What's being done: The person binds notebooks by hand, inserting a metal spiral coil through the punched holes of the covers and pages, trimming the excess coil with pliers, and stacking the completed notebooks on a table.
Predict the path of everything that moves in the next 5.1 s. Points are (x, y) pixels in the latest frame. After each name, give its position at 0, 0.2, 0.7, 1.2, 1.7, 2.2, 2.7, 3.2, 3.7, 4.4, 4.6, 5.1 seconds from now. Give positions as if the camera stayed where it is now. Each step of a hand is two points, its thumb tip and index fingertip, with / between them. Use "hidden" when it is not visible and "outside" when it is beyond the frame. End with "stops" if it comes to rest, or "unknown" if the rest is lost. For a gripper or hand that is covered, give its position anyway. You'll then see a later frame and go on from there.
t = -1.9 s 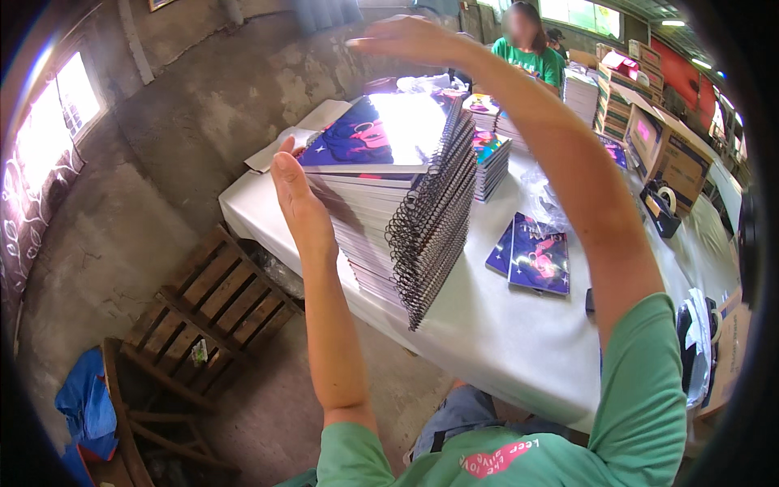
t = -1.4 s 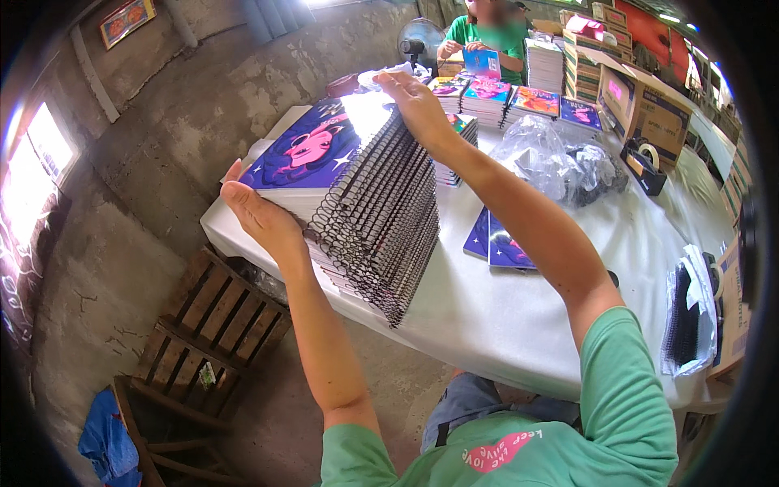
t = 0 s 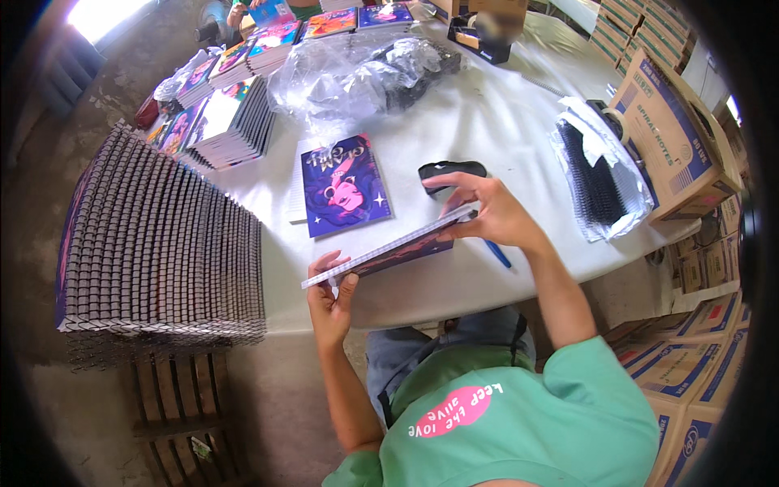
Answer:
purple Glam Girl notebook: (392, 250) (381, 252) (383, 257) (386, 259) (389, 255) (377, 265) (377, 267) (381, 267) (381, 271) (361, 270) (362, 283) (409, 265)
black handheld coil tool: (452, 174) (452, 174) (452, 174) (452, 174) (452, 174) (452, 174) (452, 174) (452, 174) (449, 179) (447, 249) (436, 262) (402, 215)
black spiral coil: hidden hidden hidden hidden (578, 185) (494, 214) (500, 229) (504, 227) (495, 261) (506, 261) (492, 257) (452, 239)
left hand: (358, 274)/(336, 254) (363, 265)/(324, 247) (422, 243)/(408, 239) (435, 245)/(423, 238) (437, 241)/(428, 233) (436, 256)/(423, 233) (437, 257)/(421, 241) (443, 249)/(416, 250) (451, 263)/(413, 263) (459, 268)/(393, 228) (445, 269)/(378, 238) (414, 268)/(344, 259)
right hand: (442, 241)/(427, 185) (416, 260)/(416, 240) (471, 233)/(453, 205) (560, 163)/(567, 155) (579, 150)/(571, 131) (485, 221)/(468, 213) (493, 243)/(473, 241) (478, 238)/(474, 218) (470, 184)/(452, 171) (456, 235)/(431, 237) (448, 241)/(421, 244) (405, 221)/(394, 210)

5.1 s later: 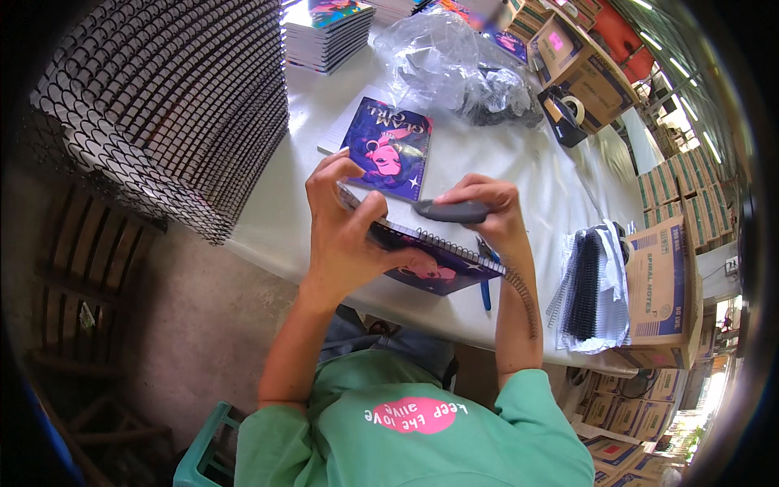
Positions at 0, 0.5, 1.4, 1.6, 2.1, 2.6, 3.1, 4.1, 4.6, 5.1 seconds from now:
purple Glam Girl notebook: (422, 258) (422, 261) (417, 255) (418, 255) (446, 211) (454, 215) (436, 199) outside outside outside
black handheld coil tool: (453, 211) (477, 229) (420, 173) (491, 190) (504, 193) stops
blue-handled pliers: (486, 282) (486, 282) (486, 282) (486, 282) (509, 286) (470, 293) (506, 271) (515, 270) stops
black spiral coil: (481, 259) (474, 272) (432, 241) (438, 236) (457, 189) (463, 195) (446, 153) (192, 0) outside outside
left hand: (429, 263)/(377, 215) (429, 268)/(380, 224) (393, 229)/(341, 184) (377, 213)/(360, 180) (403, 221)/(398, 192) (407, 238)/(415, 206) (344, 180)/(338, 154) unknown
right hand: (447, 218)/(441, 202) (449, 233)/(440, 216) (424, 188)/(412, 162) (502, 207)/(511, 184) (484, 291)/(501, 256) (432, 310)/(435, 264) (489, 282)/(504, 256) outside (412, 140)/(424, 124) (404, 173)/(434, 144)

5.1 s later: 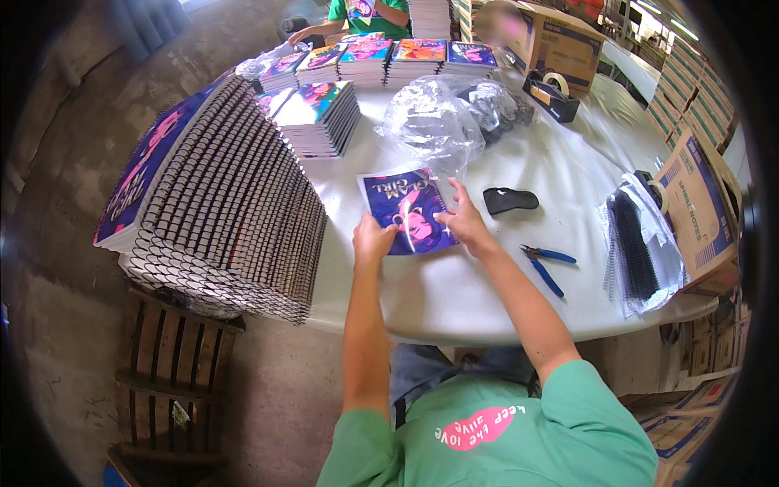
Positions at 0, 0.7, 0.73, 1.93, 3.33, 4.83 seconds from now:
purple Glam Girl notebook: (409, 213) (443, 265) (448, 260) (457, 260) (447, 264) (449, 267)
black handheld coil tool: (510, 200) (510, 200) (510, 200) (510, 200) (510, 200) (522, 240)
black spiral coil: hidden hidden hidden (609, 259) (556, 249) (502, 269)
left hand: (391, 231)/(371, 222) (402, 269)/(384, 246) (404, 270)/(386, 249) (494, 262)/(488, 251) (507, 263)/(481, 248) (471, 270)/(419, 250)
right hand: (433, 217)/(449, 181) (487, 257)/(474, 229) (496, 256)/(487, 228) (610, 225)/(615, 209) (544, 261)/(531, 242) (500, 242)/(488, 230)

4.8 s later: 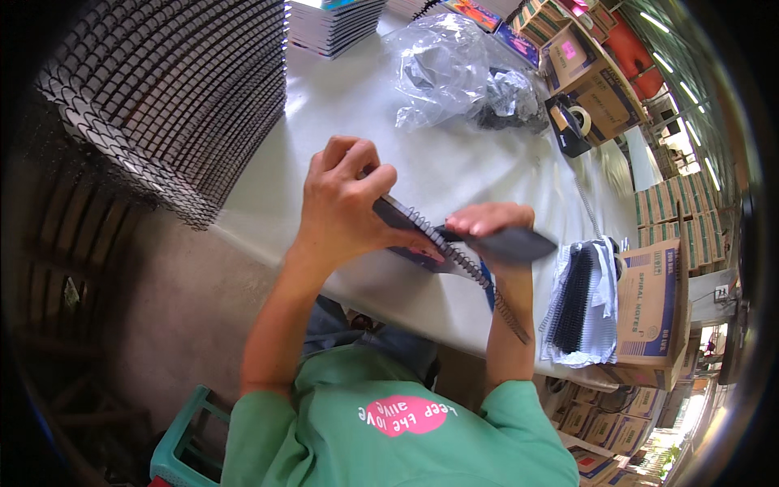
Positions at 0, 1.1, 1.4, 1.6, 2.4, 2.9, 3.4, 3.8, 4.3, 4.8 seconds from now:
purple Glam Girl notebook: (408, 231) (432, 262) (429, 257) (418, 259) (446, 196) (419, 217) (530, 203) hidden hidden outside
black handheld coil tool: (505, 245) (402, 195) (407, 182) (511, 189) (518, 195) stops
blue-handled pliers: (487, 287) (487, 287) (487, 287) (487, 287) (461, 283) (463, 283) (501, 324) stops
black spiral coil: (463, 262) (452, 249) (443, 242) (442, 233) (452, 182) (439, 178) (580, 93) hidden outside outside
left hand: (427, 246)/(379, 195) (420, 247)/(354, 174) (404, 216)/(350, 175) (378, 195)/(365, 193) (398, 225)/(412, 195) (362, 201)/(324, 151) unknown
right hand: (470, 231)/(467, 212) (419, 198)/(404, 174) (434, 190)/(419, 166) (507, 221)/(519, 193) (430, 300)/(446, 255) (444, 288)/(457, 252) (566, 213)/(586, 158) unknown

